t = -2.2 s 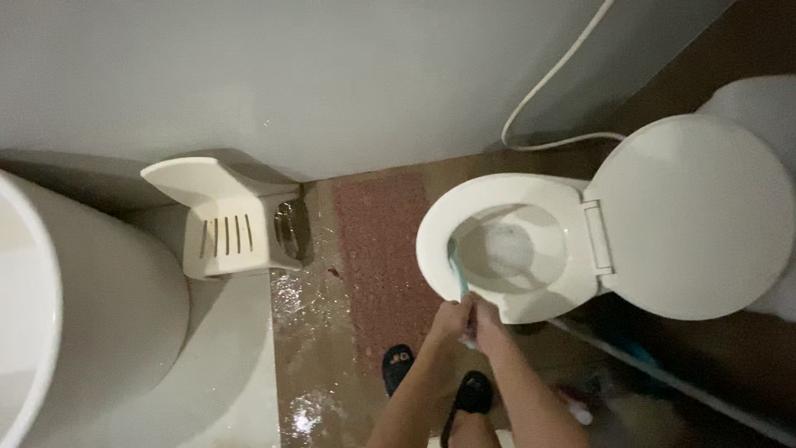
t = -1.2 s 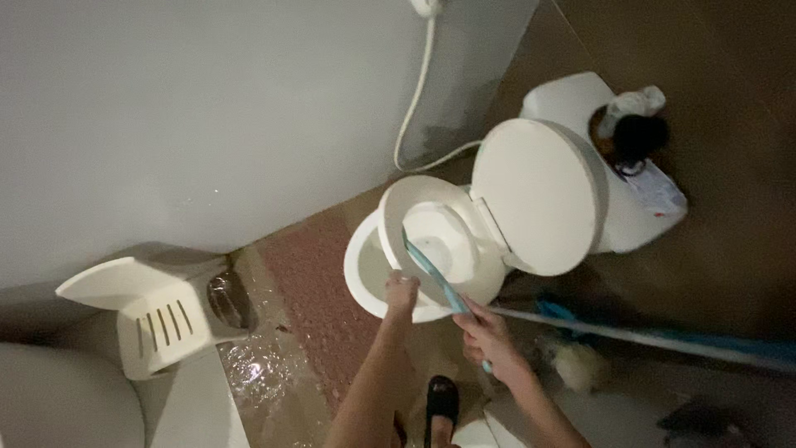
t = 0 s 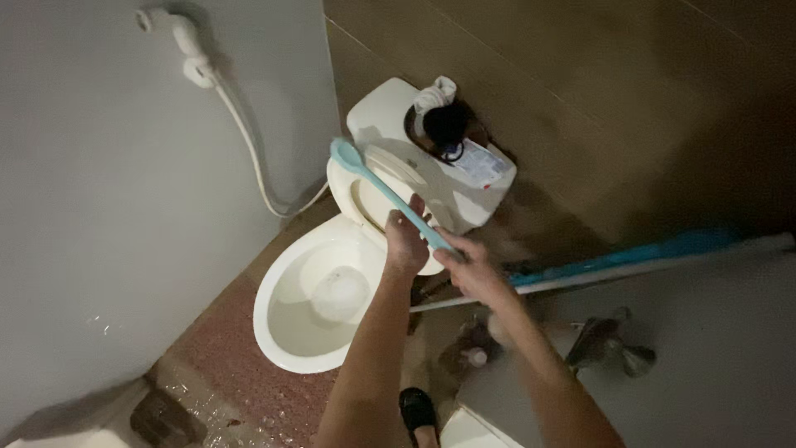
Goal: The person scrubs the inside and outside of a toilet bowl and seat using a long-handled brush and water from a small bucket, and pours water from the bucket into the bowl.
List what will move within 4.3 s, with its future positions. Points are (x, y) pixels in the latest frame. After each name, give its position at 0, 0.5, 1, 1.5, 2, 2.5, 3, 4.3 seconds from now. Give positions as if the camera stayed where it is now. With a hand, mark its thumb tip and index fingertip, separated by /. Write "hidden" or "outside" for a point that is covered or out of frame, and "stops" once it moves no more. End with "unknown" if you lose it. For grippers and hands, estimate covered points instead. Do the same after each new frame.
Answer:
light blue long-handled brush: (398, 203) (389, 213) (404, 218) (409, 215) (414, 214) (386, 233) (415, 233) (417, 275)
white toilet seat: (383, 209) (382, 215) (384, 222) (382, 210) (383, 217) (385, 209) (385, 209) (413, 190)
left hand: (396, 216)/(417, 198) (390, 225)/(410, 213) (401, 221)/(424, 212) (406, 221)/(421, 210) (390, 230)/(401, 226) (341, 278)/(350, 275) (404, 298)/(401, 292) (461, 250)/(448, 221)
right hand: (437, 259)/(434, 233) (430, 260)/(427, 243) (444, 255)/(448, 244) (452, 255)/(452, 242) (454, 250)/(457, 236) (421, 261)/(419, 242) (448, 251)/(437, 241) (442, 299)/(441, 296)

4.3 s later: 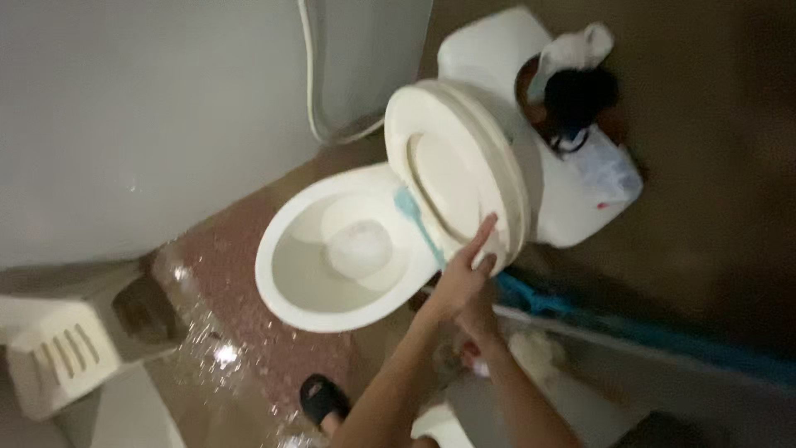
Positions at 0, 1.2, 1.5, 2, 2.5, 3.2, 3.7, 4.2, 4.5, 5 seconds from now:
light blue long-handled brush: (432, 245) (457, 247) (444, 230) (451, 248) (439, 246) (432, 244) (421, 234) (431, 212) (425, 207) (445, 209)
white toilet seat: (450, 177) (461, 157) (453, 160) (461, 157) (467, 152) (460, 164) (461, 160) (463, 166) (465, 163) (459, 157)
white toilet lid: (464, 168) (464, 168) (464, 168) (473, 147) (476, 143) (469, 153) (468, 150) (477, 149) (482, 146) (467, 145)
left hand: (494, 259)/(492, 211) (514, 241)/(494, 203) (515, 225)/(480, 202) (532, 191)/(475, 149) (534, 198)/(479, 148) (521, 189)/(459, 134) (524, 190)/(459, 131) (523, 194)/(456, 145) (520, 187)/(443, 152) (531, 196)/(493, 147)
right hand: (450, 285)/(451, 279) (495, 297)/(501, 298) (496, 293)/(502, 284) (482, 291)/(490, 289) (466, 281)/(473, 278) (460, 276)/(474, 277) (453, 269)/(467, 281) (455, 242)/(473, 237) (460, 250)/(476, 246) (476, 245)/(486, 224)

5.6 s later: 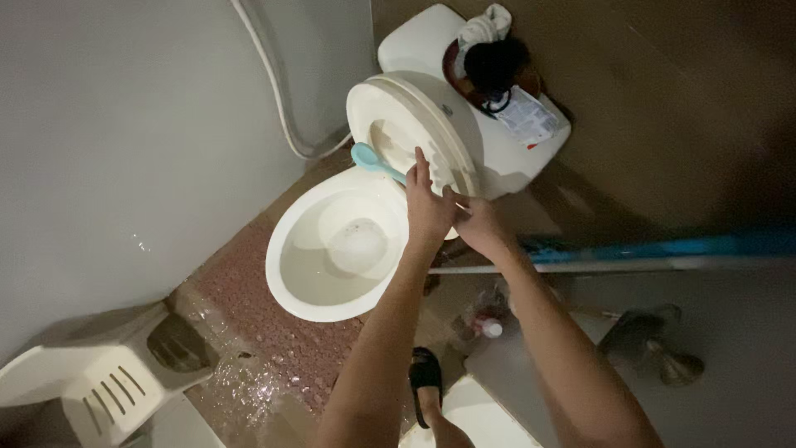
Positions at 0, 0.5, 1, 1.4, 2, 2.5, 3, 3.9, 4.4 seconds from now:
light blue long-handled brush: (398, 175) (392, 217) (365, 257) (346, 261) (318, 307) (340, 325) (353, 316) (430, 316) (435, 298)
white toilet seat: (405, 152) (426, 163) stops
left hand: (446, 189)/(413, 147) (410, 240)/(380, 225) (353, 317)/(338, 313) (361, 299)/(353, 297) (361, 313)/(349, 310) (374, 346)/(374, 337) (382, 347)/(367, 335) (456, 354)/(450, 338) (453, 337)/(437, 326)
right hand: (450, 215)/(449, 197) (419, 241)/(420, 226) (381, 281)/(382, 264) (372, 283)/(369, 275) (348, 314)/(355, 311) (371, 335)/(366, 343) (384, 342)/(381, 349) (459, 351)/(458, 357) (456, 335)/(449, 344)

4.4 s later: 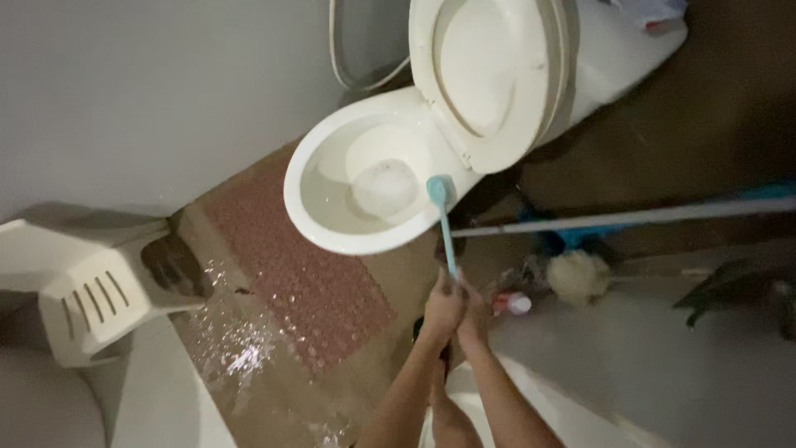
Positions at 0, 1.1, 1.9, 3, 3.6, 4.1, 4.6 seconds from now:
light blue long-handled brush: (448, 239) (433, 128) (432, 152) (413, 133) (355, 176) (363, 226) (336, 205)
left hand: (458, 284)/(442, 271) (430, 188)/(444, 201) (439, 183)/(432, 190) (412, 167)/(406, 164) (358, 209)/(361, 226) (387, 258)/(398, 264) (358, 237)/(374, 238)
right hand: (462, 285)/(451, 294) (447, 166)/(448, 149) (450, 185)/(437, 191) (405, 184)/(384, 195) (369, 216)/(350, 234) (397, 255)/(395, 266) (369, 239)/(364, 219)

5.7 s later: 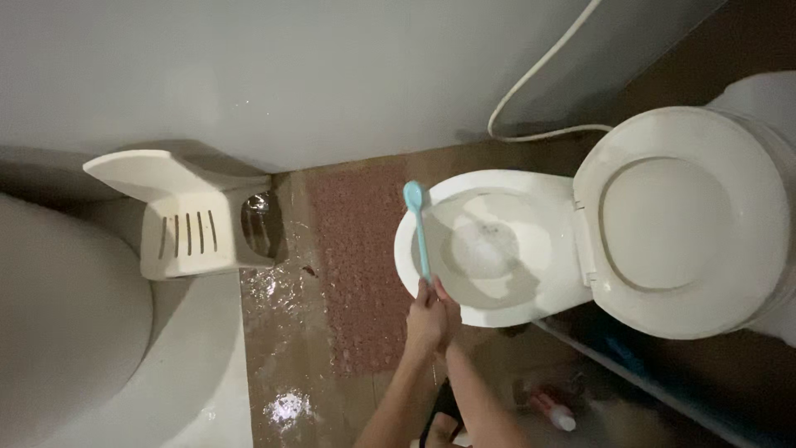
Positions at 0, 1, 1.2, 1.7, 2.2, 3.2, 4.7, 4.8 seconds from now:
light blue long-handled brush: (423, 246) (485, 245) (447, 269) (455, 277) (538, 276) (489, 319) (509, 344) (550, 356)
left hand: (434, 295)/(431, 297) (433, 280)/(419, 271) (436, 294)/(427, 285) (470, 308)/(479, 313) (499, 324)/(495, 326) (505, 333)/(507, 342) (524, 386)/(541, 394) (552, 402)/(552, 393)
right hand: (432, 289)/(422, 293) (488, 269)/(482, 272) (468, 298)/(459, 300) (475, 301)/(469, 305) (549, 296)/(548, 287) (525, 331)/(527, 334) (529, 395)/(529, 403) (549, 412)/(551, 406)

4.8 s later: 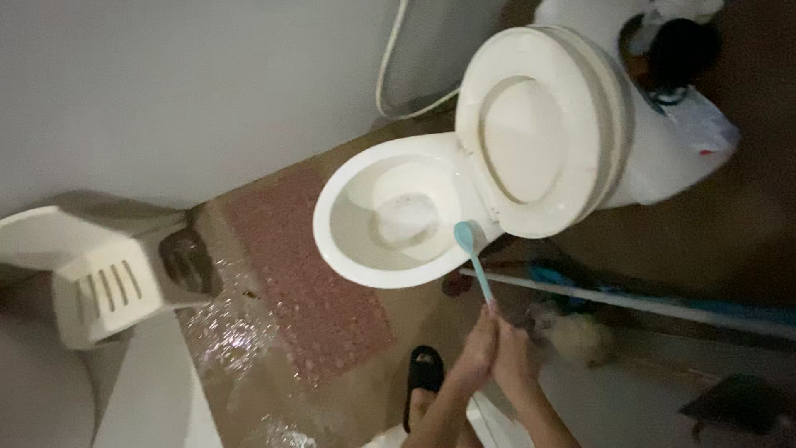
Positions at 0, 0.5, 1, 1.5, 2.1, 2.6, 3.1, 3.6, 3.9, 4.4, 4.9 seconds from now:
light blue long-handled brush: (480, 275) (484, 277) (478, 283) (326, 356) outside outside outside hidden hidden outside outside
left hand: (488, 315)/(493, 310) (487, 310)/(491, 295) (480, 321)/(483, 327) (352, 389)/(345, 389) outside outside outside unknown
right hand: (487, 325)/(491, 321) (493, 316)/(497, 304) (474, 322)/(478, 311) (360, 405)/(353, 383) outside outside outside unknown

